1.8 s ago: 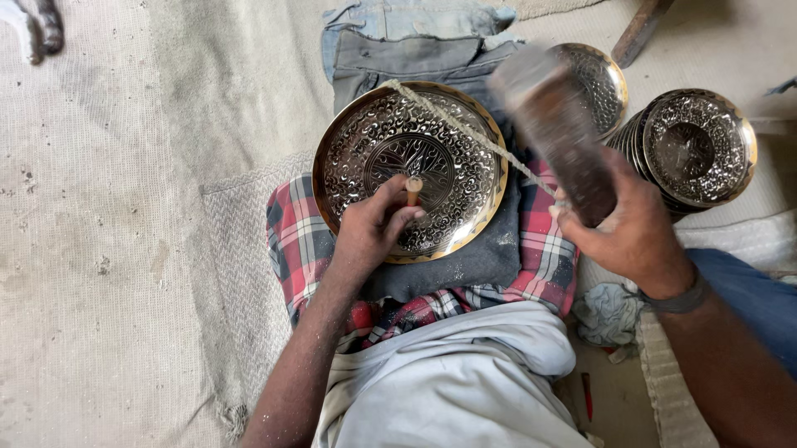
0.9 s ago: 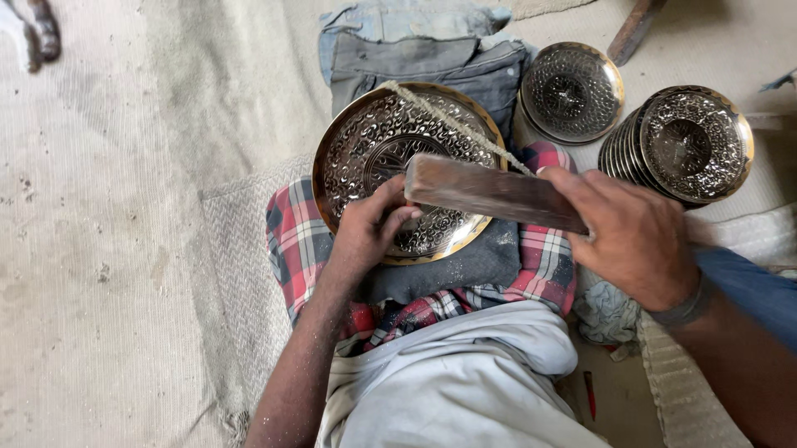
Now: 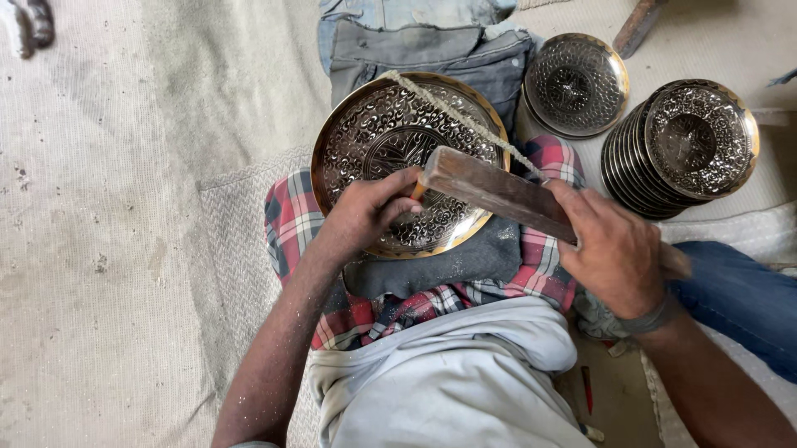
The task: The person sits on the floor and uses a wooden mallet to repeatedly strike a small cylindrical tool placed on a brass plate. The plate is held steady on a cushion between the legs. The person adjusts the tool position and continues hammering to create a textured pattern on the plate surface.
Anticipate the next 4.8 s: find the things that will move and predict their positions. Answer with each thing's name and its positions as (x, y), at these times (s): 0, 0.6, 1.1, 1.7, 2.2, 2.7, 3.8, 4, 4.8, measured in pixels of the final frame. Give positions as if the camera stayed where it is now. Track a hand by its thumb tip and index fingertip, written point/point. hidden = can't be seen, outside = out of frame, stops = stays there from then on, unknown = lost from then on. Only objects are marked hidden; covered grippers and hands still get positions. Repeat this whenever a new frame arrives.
wooden bar mallet: (529, 205) (539, 197) (536, 207) (534, 178) (543, 166) (521, 207) (519, 217) (618, 160) (592, 180)
small orange-handled chisel: (417, 190) (421, 192) (422, 191) (409, 192) (408, 192) (413, 198) (418, 211) stops
left hand: (418, 209)/(422, 170) (420, 210)/(429, 172) (420, 212)/(429, 175) (411, 211)/(409, 173) (408, 217)/(407, 181) (414, 220)/(414, 183) (419, 230)/(428, 195) stops
right hand: (564, 239)/(556, 182) (561, 238)/(569, 179) (571, 249)/(565, 194) (553, 224)/(561, 159) (551, 221)/(569, 164) (556, 241)/(547, 185) (559, 256)/(544, 201) (558, 228)/(605, 176) (553, 240)/(587, 189)

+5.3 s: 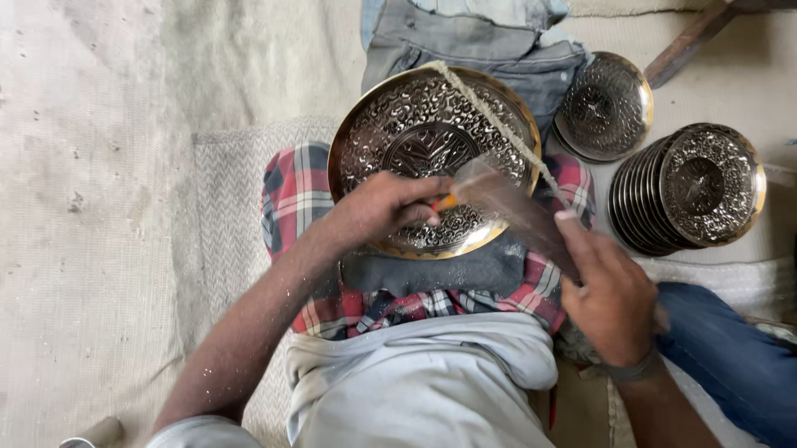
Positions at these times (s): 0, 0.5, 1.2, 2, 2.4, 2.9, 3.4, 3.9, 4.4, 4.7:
wooden bar mallet: (536, 229) (529, 158) (538, 200) (532, 159) (586, 143) (632, 167) (547, 215) (574, 201) (544, 207) (613, 187)
small orange-handled chisel: (445, 203) (417, 204) (417, 199) (401, 180) (437, 194) (452, 197) stops
left hand: (435, 224)/(451, 189) (418, 225)/(412, 185) (419, 221)/(416, 181) (406, 202)/(395, 168) (441, 216)/(438, 179) (450, 220)/(451, 179) (452, 216)/(457, 174) stops
right hand: (571, 276)/(570, 220) (535, 218)/(562, 163) (582, 240)/(567, 185) (499, 218)/(543, 167) (535, 212)/(574, 163) (568, 229)/(592, 179) (581, 254)/(583, 200) (573, 248)/(596, 193) (571, 257)/(580, 206) (568, 249)/(594, 202)

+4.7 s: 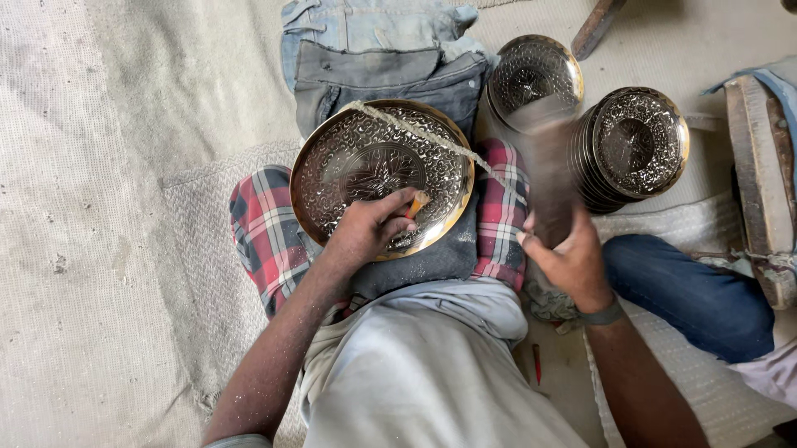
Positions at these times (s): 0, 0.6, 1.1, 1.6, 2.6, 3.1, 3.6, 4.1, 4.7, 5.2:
wooden bar mallet: (550, 180) (499, 223) (511, 226) (546, 198) (499, 236) (491, 211) (518, 199) (494, 210) (489, 229) (491, 235)
left hand: (415, 225)/(415, 190) (414, 228)/(415, 191) (413, 230)/(415, 195) (414, 228)/(418, 192) (409, 226)/(420, 192) (410, 223)/(410, 187) (411, 222)/(412, 186) (408, 226)/(413, 190) (402, 227)/(411, 193) (399, 217)/(407, 183)
right hand: (522, 240)/(535, 198) (528, 255)/(530, 206) (521, 251)/(529, 199) (522, 254)/(533, 206) (511, 269)/(521, 220) (515, 250)/(514, 201) (512, 253)/(522, 206) (514, 258)/(518, 212) (508, 262)/(513, 212) (508, 270)/(517, 219)

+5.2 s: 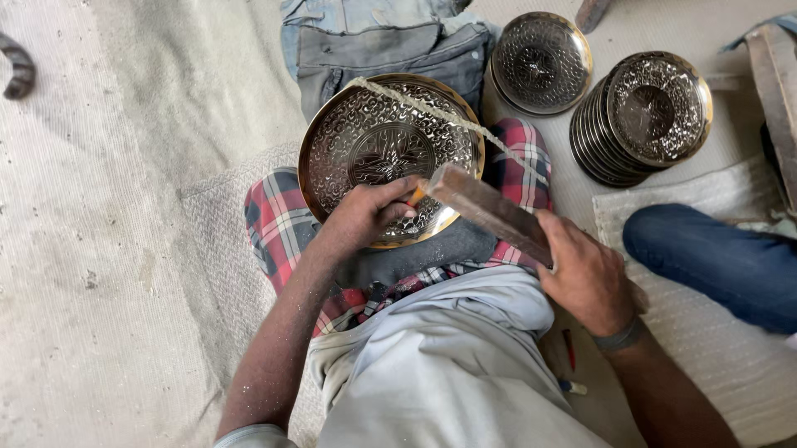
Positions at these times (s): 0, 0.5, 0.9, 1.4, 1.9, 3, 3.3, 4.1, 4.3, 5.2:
wooden bar mallet: (513, 227) (536, 159) (512, 172) (545, 146) (540, 148) (521, 194) (520, 199) (515, 209) (519, 210) (560, 154)
left hand: (414, 213)/(421, 177) (413, 204)/(408, 167) (414, 202)/(413, 168) (417, 199)/(412, 164) (417, 201)/(411, 168) (422, 204)/(425, 169) (427, 208)/(435, 173) (422, 212)/(434, 176) (422, 212)/(434, 176) (407, 215)/(403, 179)
right hand: (534, 263)/(540, 207) (525, 218)/(539, 175) (532, 229)/(532, 173) (536, 211)/(556, 157) (536, 216)/(541, 158) (535, 244)/(549, 189) (537, 239)/(553, 191) (536, 248)/(547, 196) (539, 251)/(550, 199) (523, 221)/(525, 188)

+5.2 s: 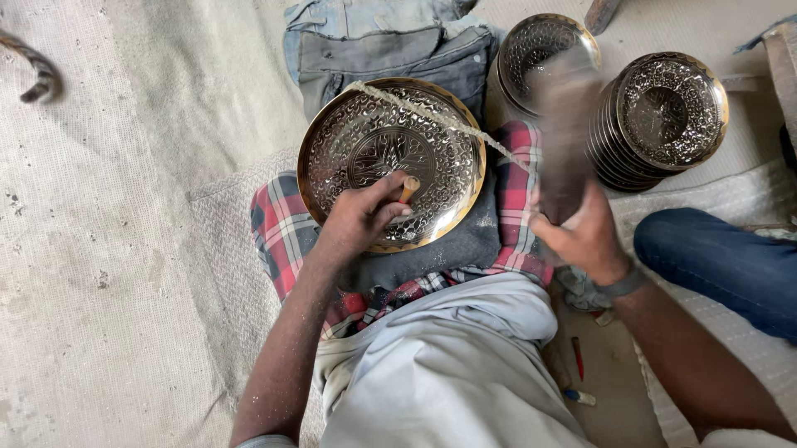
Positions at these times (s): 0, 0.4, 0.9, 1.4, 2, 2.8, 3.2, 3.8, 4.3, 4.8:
wooden bar mallet: (564, 149) (511, 177) (511, 187) (606, 141) (461, 155) (450, 172) (479, 185) (448, 168) (405, 118) (479, 158)
small orange-handled chisel: (407, 192) (403, 192) (401, 193) (396, 192) (366, 210) (368, 210) (372, 215) (361, 214) (359, 222) (366, 226)
left hand: (409, 213)/(405, 176) (404, 212)/(402, 177) (400, 213)/(403, 176) (397, 213)/(395, 176) (377, 225)/(357, 202) (380, 224)/(360, 199) (381, 226)/(364, 197) (372, 224)/(358, 209) (378, 229)/(354, 217) (382, 231)/(358, 216)
right hand: (526, 218)/(529, 185) (532, 225)/(536, 170) (534, 233)/(533, 176) (526, 218)/(544, 175) (481, 203)/(487, 148) (503, 200)/(452, 146) (511, 201)/(463, 151) (500, 189)/(452, 139) (444, 180)/(406, 110) (487, 166)/(420, 141)

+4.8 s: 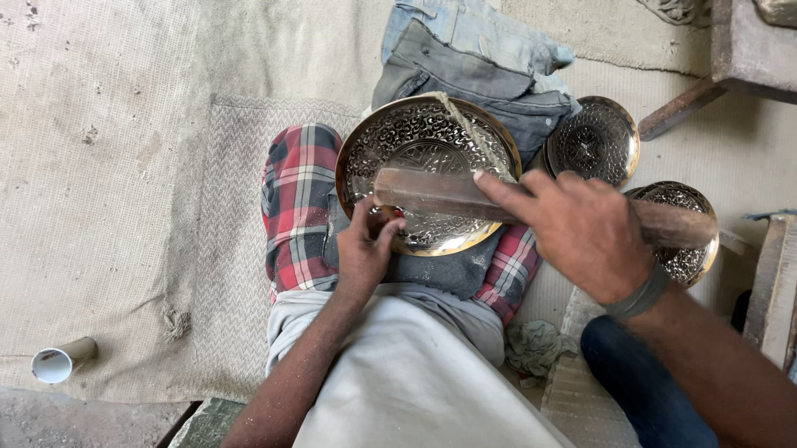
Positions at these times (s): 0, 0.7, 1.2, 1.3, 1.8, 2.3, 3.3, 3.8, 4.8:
wooden bar mallet: (529, 205) (484, 185) (533, 228) (530, 237) (534, 252) (562, 229) (535, 245) (518, 266) (526, 267)
small orange-handled chisel: (389, 212) (386, 206) (444, 207) (449, 206) (449, 209) (448, 209) (449, 210) (452, 226) (450, 231)
left hand: (401, 222)/(386, 199) (399, 221)/(381, 196) (439, 228)/(449, 191) (441, 227)/(456, 191) (443, 227)/(460, 192) (440, 224)/(459, 195) (442, 229)/(459, 194) (440, 241)/(468, 213) (437, 241)/(467, 221)
right hand: (529, 215)/(490, 166) (517, 221)/(498, 162) (533, 272)/(561, 226) (529, 283)/(558, 240) (548, 280)/(569, 235) (549, 283)/(565, 241) (529, 294)/(547, 249) (524, 302)/(552, 271) (516, 308)/(541, 276)

